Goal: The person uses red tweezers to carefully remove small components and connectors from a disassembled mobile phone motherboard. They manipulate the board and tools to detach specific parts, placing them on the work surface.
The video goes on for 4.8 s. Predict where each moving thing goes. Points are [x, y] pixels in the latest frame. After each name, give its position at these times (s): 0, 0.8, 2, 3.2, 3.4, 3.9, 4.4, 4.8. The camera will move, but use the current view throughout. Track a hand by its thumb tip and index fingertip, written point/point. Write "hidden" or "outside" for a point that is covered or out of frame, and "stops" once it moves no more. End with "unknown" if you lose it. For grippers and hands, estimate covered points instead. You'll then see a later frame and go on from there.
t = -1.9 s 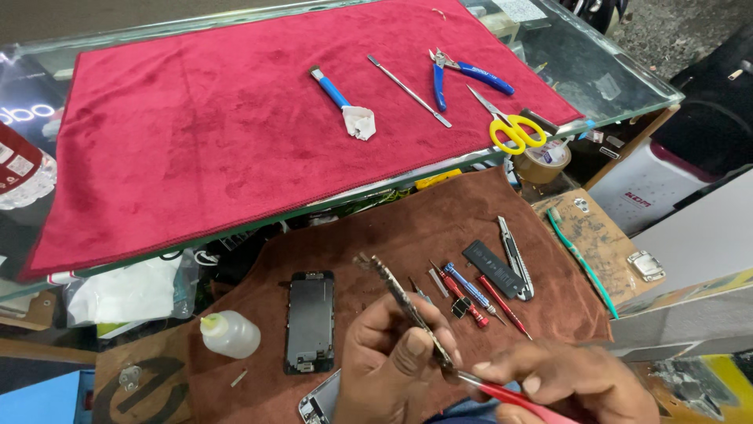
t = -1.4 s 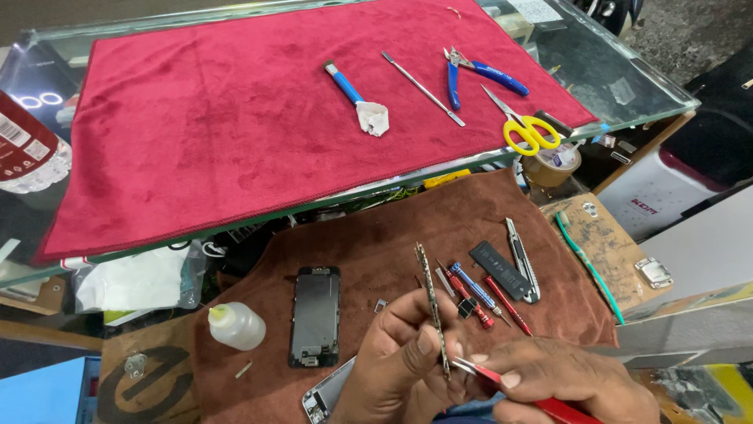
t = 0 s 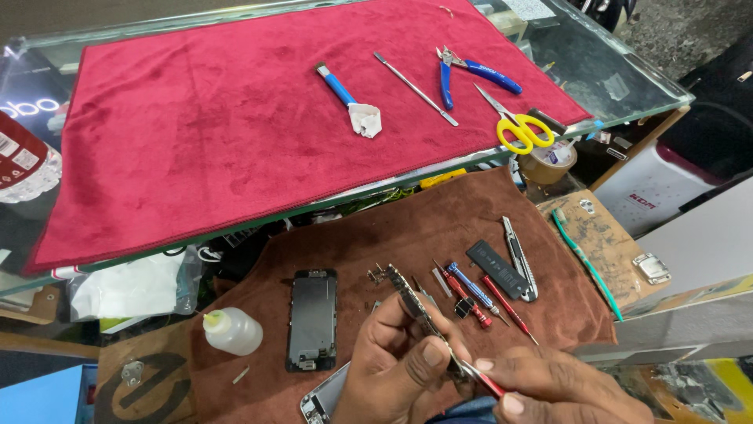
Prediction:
phone motherboard: [421, 314] [407, 320] [434, 325] [450, 328] [461, 337] [464, 349] stops
red tweezers: [494, 387] [557, 394] [529, 406] [500, 402] [505, 411] [504, 412] [502, 414] [485, 415]
left hand: [436, 343]/[443, 323] [419, 350]/[435, 318] [438, 359]/[453, 342] [449, 350]/[462, 349] [461, 361]/[474, 358] [456, 368]/[473, 361] [461, 361]/[472, 356] [458, 370]/[472, 364]
right hand: outside/[501, 407] [537, 402]/[556, 380] [544, 423]/[527, 385] [518, 412]/[488, 383] outside/[542, 414] outside/[534, 410] outside/[505, 391] [523, 417]/[498, 389]

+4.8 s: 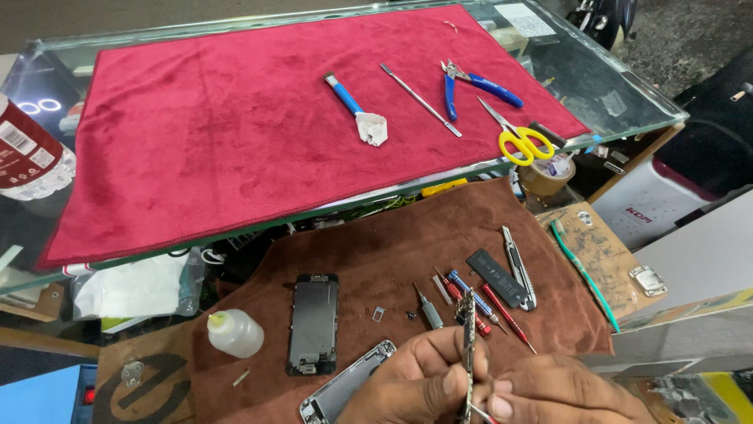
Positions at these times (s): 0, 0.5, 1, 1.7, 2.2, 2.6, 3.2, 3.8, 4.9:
phone motherboard: [468, 350] [431, 334] [426, 359] [424, 361] [423, 355] [414, 339] [409, 298] [431, 313] [468, 335]
red tweezers: [487, 417] [531, 400] [515, 407] [544, 406] [508, 401] [510, 398] [568, 386] [547, 366] [540, 363]
left hand: [462, 371]/[475, 365] [450, 358]/[453, 339] [462, 376]/[454, 359] [452, 375]/[441, 356] [455, 370]/[444, 350] [453, 355]/[442, 340] [426, 325]/[433, 280] [443, 327]/[456, 324] [473, 354]/[485, 351]
right hand: [524, 420]/[500, 392] outside/[549, 401] outside/[547, 415] [534, 418]/[538, 401] outside [499, 409]/[500, 381] [593, 382]/[534, 355] [492, 368]/[510, 352] [489, 383]/[514, 358]

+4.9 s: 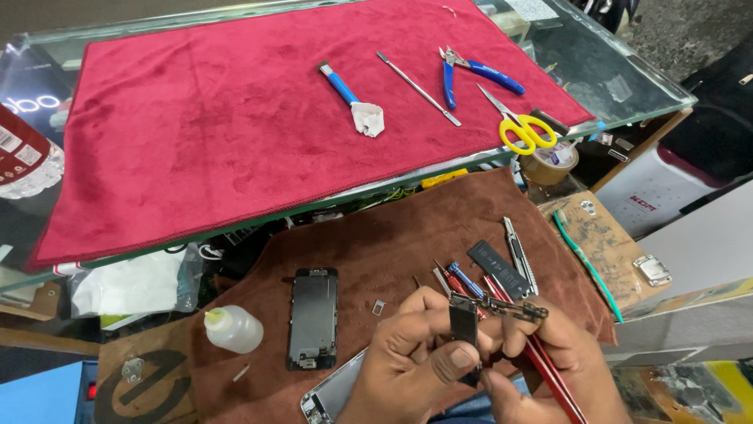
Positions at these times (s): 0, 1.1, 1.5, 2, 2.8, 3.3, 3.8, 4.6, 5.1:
phone motherboard: [466, 330] [444, 324] [456, 329] [446, 319] [378, 316] [378, 314] [379, 315] [383, 318] [384, 321]
red tweezers: [539, 357] [546, 361] [533, 369] [528, 361] [471, 391] [480, 378] [469, 385] [467, 388] [468, 394]
left hand: [470, 349]/[483, 345] [439, 335]/[463, 341] [456, 342]/[474, 351] [440, 326]/[462, 338] [350, 285]/[379, 315] [347, 279]/[382, 308] [357, 286]/[381, 310] [367, 280]/[389, 313] [370, 280]/[389, 312]
right hand: [488, 377]/[513, 352] [503, 368]/[530, 358] [483, 382]/[515, 359] [481, 369]/[506, 351] [461, 401]/[473, 388] [459, 379]/[466, 360] [441, 375]/[455, 368] [445, 386]/[461, 380] [440, 407]/[452, 395]

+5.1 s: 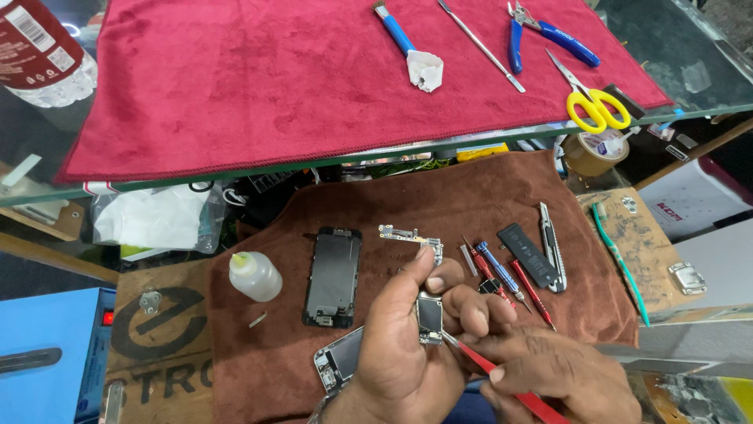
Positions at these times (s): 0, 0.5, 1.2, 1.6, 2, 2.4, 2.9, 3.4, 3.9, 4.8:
phone motherboard: [429, 294] [440, 305] [439, 305] [428, 287] [425, 287] [428, 288] [421, 284] [418, 285] [410, 286] [411, 289]
red tweezers: [512, 384] [503, 382] [492, 372] [519, 355] [518, 363] [516, 365] [512, 361] [515, 362] [510, 361] [524, 372]
left hand: [417, 249]/[437, 286] [435, 259]/[448, 299] [438, 263]/[451, 301] [404, 252]/[432, 280] [396, 247]/[433, 276] [399, 245]/[433, 275] [396, 251]/[436, 270] [387, 260]/[425, 273] [379, 263]/[417, 275] [385, 244]/[422, 282]
right hand: [477, 391]/[496, 383] [503, 404]/[518, 387] [517, 376]/[500, 342] [524, 370]/[521, 350] [517, 388]/[520, 347] [516, 371]/[517, 343] [502, 356]/[514, 345] [489, 356]/[509, 351] [481, 356]/[505, 351] [504, 373]/[538, 354]

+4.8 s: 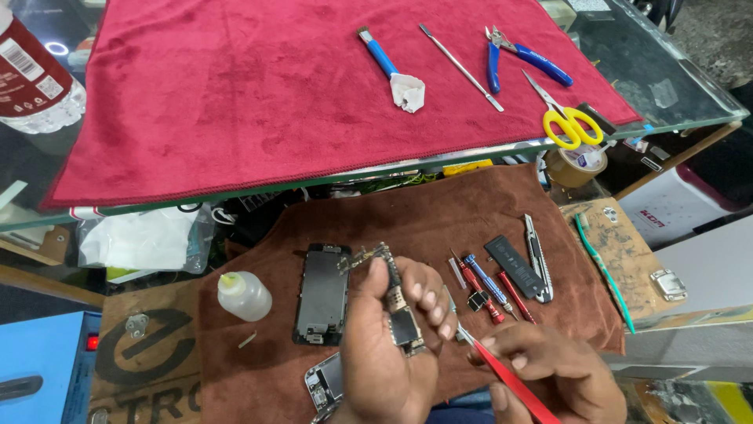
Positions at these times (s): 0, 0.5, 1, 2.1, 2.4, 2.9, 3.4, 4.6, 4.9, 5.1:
phone motherboard: [398, 302] [427, 298] [415, 302] [428, 307] [436, 303] [434, 307] [425, 316] [452, 318] stops
red tweezers: [509, 379] [603, 356] [544, 392] [596, 380] [589, 366] [566, 355] [514, 397] [474, 403] [463, 404] [544, 407]
left hand: [372, 258]/[409, 294] [421, 277]/[433, 267] [416, 297]/[413, 278] [434, 299]/[435, 284] [445, 294]/[447, 287] [435, 292]/[445, 290] [399, 280]/[431, 302] [452, 292]/[471, 305] [461, 296]/[473, 294] [458, 290]/[479, 299]
right hand: [491, 381]/[522, 361] [540, 363]/[586, 332] [537, 403]/[527, 381] [519, 366]/[532, 349] [526, 370]/[540, 351] [509, 367]/[523, 346] [486, 392]/[516, 370] outside outside outside

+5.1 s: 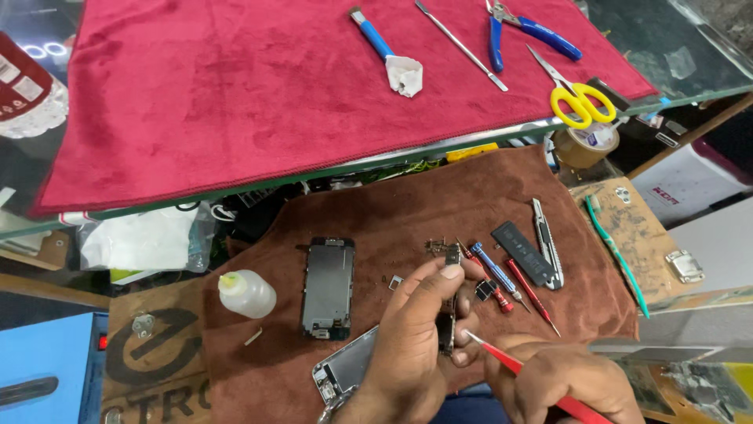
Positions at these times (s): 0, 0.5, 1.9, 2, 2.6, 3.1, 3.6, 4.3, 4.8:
phone motherboard: [449, 294] [436, 285] [457, 292] [456, 292] [455, 291] [447, 281] [460, 277] stops
red tweezers: [541, 384] [551, 346] [507, 366] [506, 366] [502, 365] [484, 364] [510, 358] [515, 361] [498, 357]
left hand: [450, 270]/[472, 277] [439, 263]/[457, 252] [433, 290]/[448, 280] [434, 290]/[449, 280] [432, 288]/[445, 280] [426, 279]/[432, 273] [439, 263]/[468, 288] [438, 261]/[452, 325] [436, 262]/[449, 328]
right hand: [550, 403]/[527, 402] [537, 350]/[537, 308] [486, 369]/[500, 348] [487, 370]/[501, 349] [478, 363]/[492, 348] [462, 371]/[475, 355] [488, 353]/[505, 345] [492, 361]/[510, 348] [486, 368]/[507, 357]

